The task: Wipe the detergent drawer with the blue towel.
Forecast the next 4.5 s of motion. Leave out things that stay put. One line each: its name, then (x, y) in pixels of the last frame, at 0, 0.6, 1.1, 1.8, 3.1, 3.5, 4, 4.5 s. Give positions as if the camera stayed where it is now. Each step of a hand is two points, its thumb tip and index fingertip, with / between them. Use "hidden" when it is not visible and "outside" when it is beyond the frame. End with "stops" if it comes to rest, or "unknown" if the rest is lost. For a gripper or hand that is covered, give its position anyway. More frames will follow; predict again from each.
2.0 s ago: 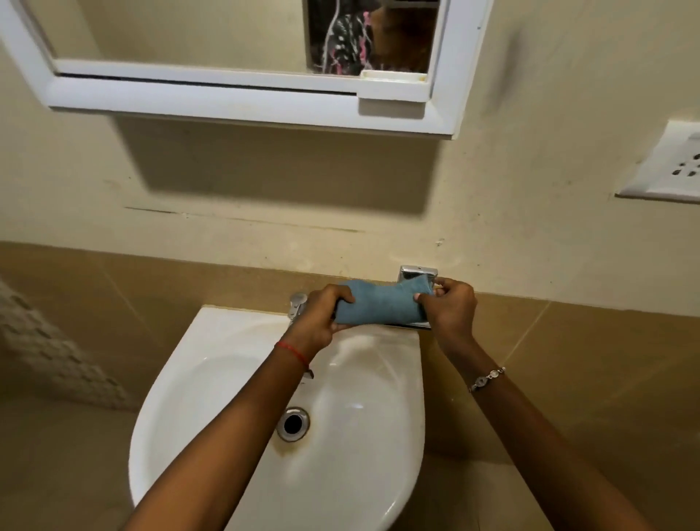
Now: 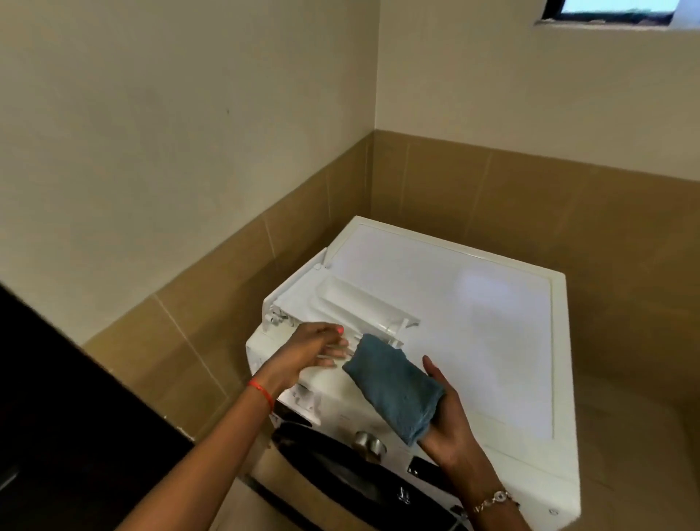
blue towel: (394, 388) (287, 299) (302, 283) (311, 288) (409, 339) (366, 297) (322, 299) (360, 317)
left hand: (342, 330)/(348, 330) (291, 244)/(300, 244) (317, 258)/(325, 252) stops
right hand: (420, 359)/(385, 362) (305, 266)/(295, 275) (282, 287)/(297, 276) (312, 273)/(327, 255) (421, 328)/(423, 321) (376, 281)/(384, 272) (323, 293)/(326, 292) (360, 316)/(361, 313)

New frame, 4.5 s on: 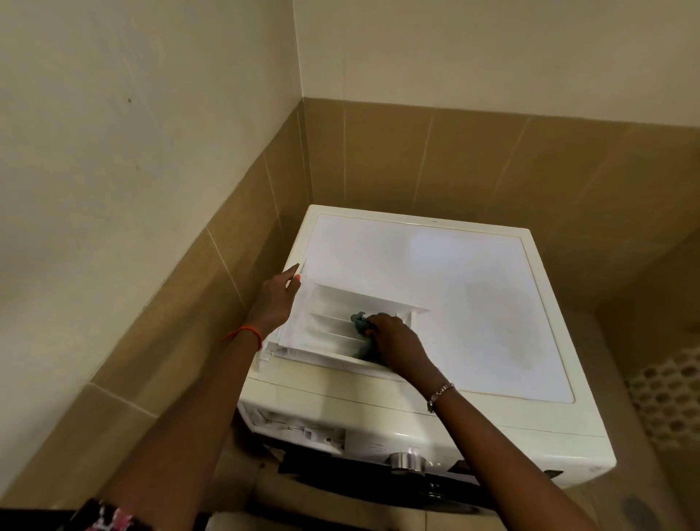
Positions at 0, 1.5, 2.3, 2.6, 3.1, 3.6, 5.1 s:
blue towel: (365, 332) (374, 347) (326, 341) (332, 356) (405, 345) (302, 318) (348, 312)
right hand: (366, 332)/(364, 327) (382, 349)/(366, 340) (307, 358)/(298, 330) (337, 368)/(323, 340) (413, 350)/(400, 339) (321, 329)/(302, 317) (364, 311)/(363, 317)

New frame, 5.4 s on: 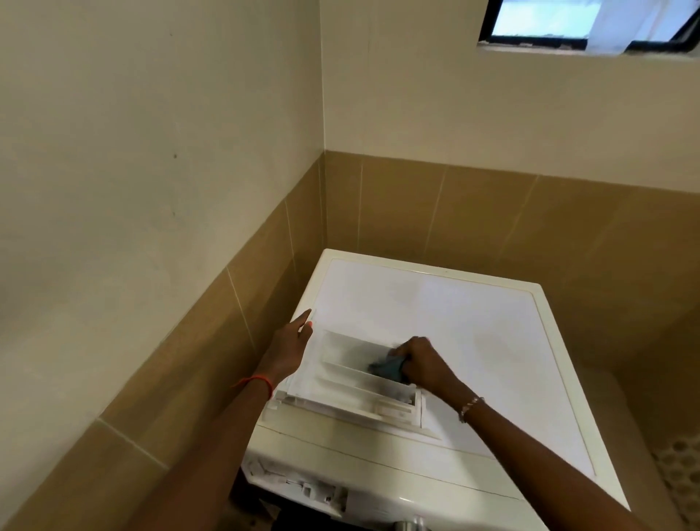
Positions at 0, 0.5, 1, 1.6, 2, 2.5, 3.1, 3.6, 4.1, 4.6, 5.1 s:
blue towel: (390, 369) (457, 409) (454, 384) (383, 301) (363, 342) (412, 352) (455, 375) (466, 381) (355, 366) (346, 365) (365, 353)
white detergent drawer: (352, 378) (361, 384) (372, 367) (365, 371) (372, 371) (365, 368) (375, 360) (372, 387) (368, 387) (368, 382) (360, 373)
left hand: (308, 322)/(309, 308) (320, 328)/(318, 305) (312, 372)/(309, 315) (314, 312)/(313, 304) (311, 310)/(312, 303) (311, 310)/(311, 303) (302, 336)/(303, 308) (305, 410)/(295, 367) (289, 389)/(297, 362) (310, 334)/(306, 312) (307, 334)/(300, 308)
right hand: (402, 366)/(396, 370) (455, 368)/(437, 386) (463, 355)/(448, 349) (394, 333)/(382, 305) (336, 367)/(323, 323) (432, 384)/(402, 335) (448, 395)/(442, 365) (468, 393)/(461, 369) (335, 388)/(344, 354) (340, 360)/(345, 332) (365, 349)/(365, 329)

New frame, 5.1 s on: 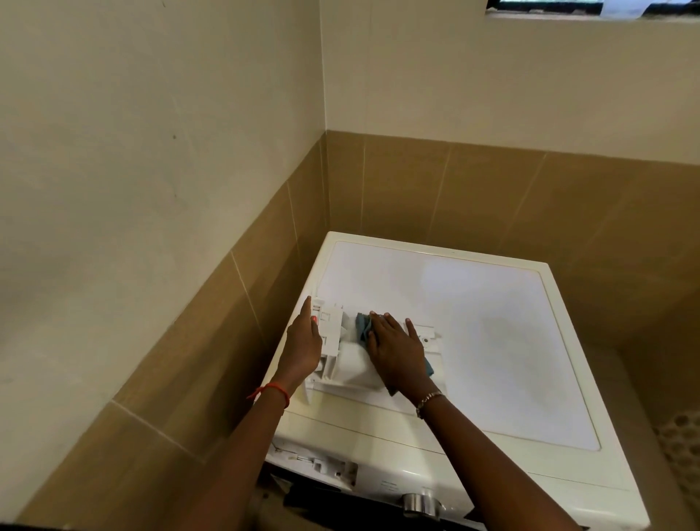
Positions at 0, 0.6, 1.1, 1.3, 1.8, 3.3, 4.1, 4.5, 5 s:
blue towel: (372, 334) (412, 334) (398, 350) (371, 337) (405, 342) (359, 315) (340, 347) (401, 374) (472, 397)
white detergent drawer: (367, 354) (371, 353) (372, 355) (372, 355) (368, 354) (370, 358) (381, 358) (373, 357) (368, 348)
left hand: (314, 316)/(306, 291) (315, 316)/(307, 290) (318, 319)/(310, 289) (316, 318)/(307, 290) (315, 318)/(305, 292) (313, 314)/(317, 306) (320, 312)/(323, 311) (320, 313)/(329, 309) (313, 330)/(306, 325)
right hand: (372, 330)/(372, 311) (422, 328)/(423, 328) (345, 325)/(347, 323) (370, 339)/(374, 344) (397, 359)/(415, 326) (352, 295)/(346, 296) (371, 403)/(340, 354) (433, 417)/(403, 384) (481, 392)/(472, 390)

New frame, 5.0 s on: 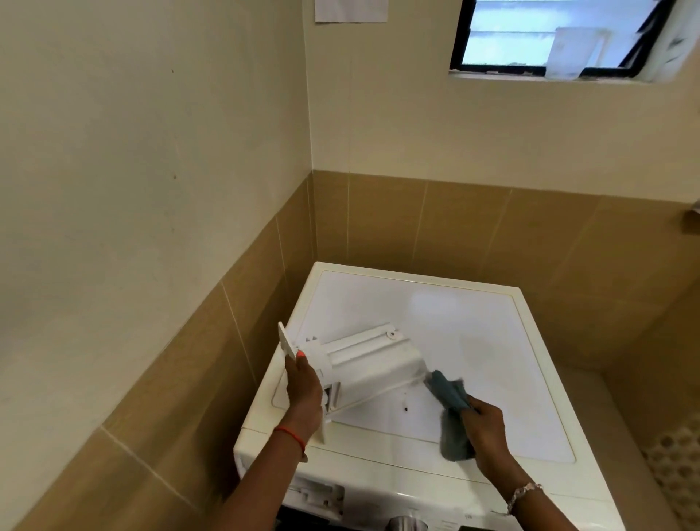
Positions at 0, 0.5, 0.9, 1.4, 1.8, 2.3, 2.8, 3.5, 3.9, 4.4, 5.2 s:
blue towel: (452, 414) (416, 442) (385, 435) (420, 329) (336, 283) (320, 282) (358, 286) (288, 284) (301, 317) (388, 309) (379, 311)
white detergent drawer: (352, 370) (354, 374) (351, 374) (337, 342) (350, 317) (352, 306) (344, 305) (354, 310) (349, 314) (344, 309) (340, 293)
left hand: (299, 353)/(293, 349) (290, 349)/(272, 337) (300, 363)/(300, 353) (289, 298)/(302, 303) (289, 266)/(304, 267) (297, 265)/(323, 280) (289, 262)/(321, 281) (288, 278)/(309, 274) (288, 271)/(318, 291) (290, 265)/(315, 281) (278, 307)/(311, 305)
right hand: (460, 409)/(452, 408) (408, 444)/(411, 427) (358, 438)/(372, 417) (411, 311)/(423, 296) (312, 315)/(307, 260) (296, 334)/(296, 295) (357, 324)/(356, 313) (266, 314)/(275, 265) (306, 370)/(289, 323) (401, 348)/(384, 296) (358, 287)/(374, 277)

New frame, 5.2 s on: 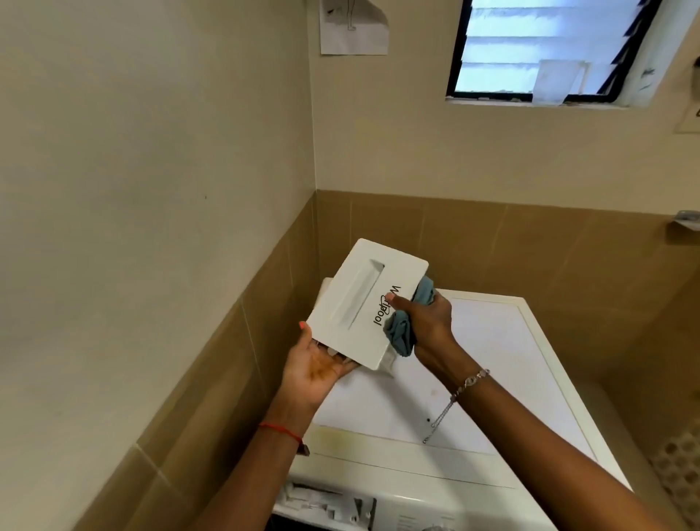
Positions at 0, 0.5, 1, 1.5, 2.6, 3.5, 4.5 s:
blue towel: (407, 320) (372, 334) (339, 374) (342, 382) (385, 368) (386, 338) outside
white detergent drawer: (366, 304) (356, 367) (353, 376) (353, 374) (355, 391) (355, 391) hidden
left hand: (308, 319)/(339, 316) (305, 372)/(319, 381) (316, 388)/(307, 369) (327, 392)/(322, 363) (371, 350)/(370, 341) (363, 331)/(364, 323) outside
right hand: (386, 297)/(400, 287) (361, 338)/(360, 329) (343, 377)/(332, 365) (340, 393)/(325, 369) (397, 366)/(392, 373) (418, 345)/(408, 338) outside

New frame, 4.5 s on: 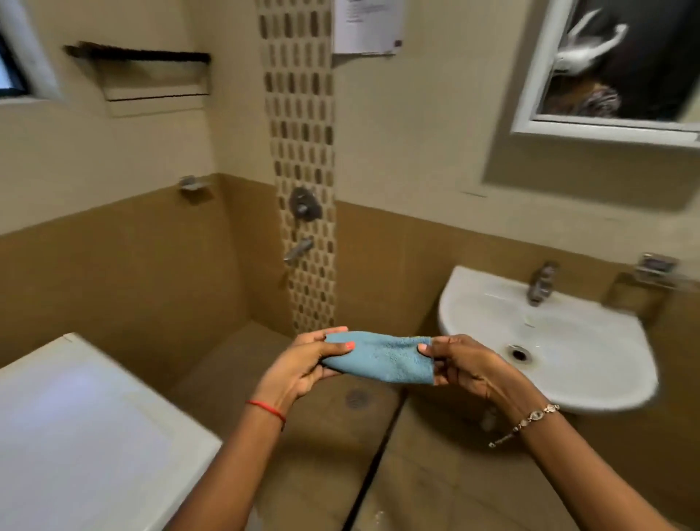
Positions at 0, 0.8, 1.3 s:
blue towel: (380, 357) (607, 308) (656, 287)
left hand: (351, 348)/(351, 333) (581, 298)/(582, 287) (636, 279)/(631, 270)
right hand: (416, 352)/(409, 352) (646, 318)/(655, 303) (697, 297)/(695, 283)

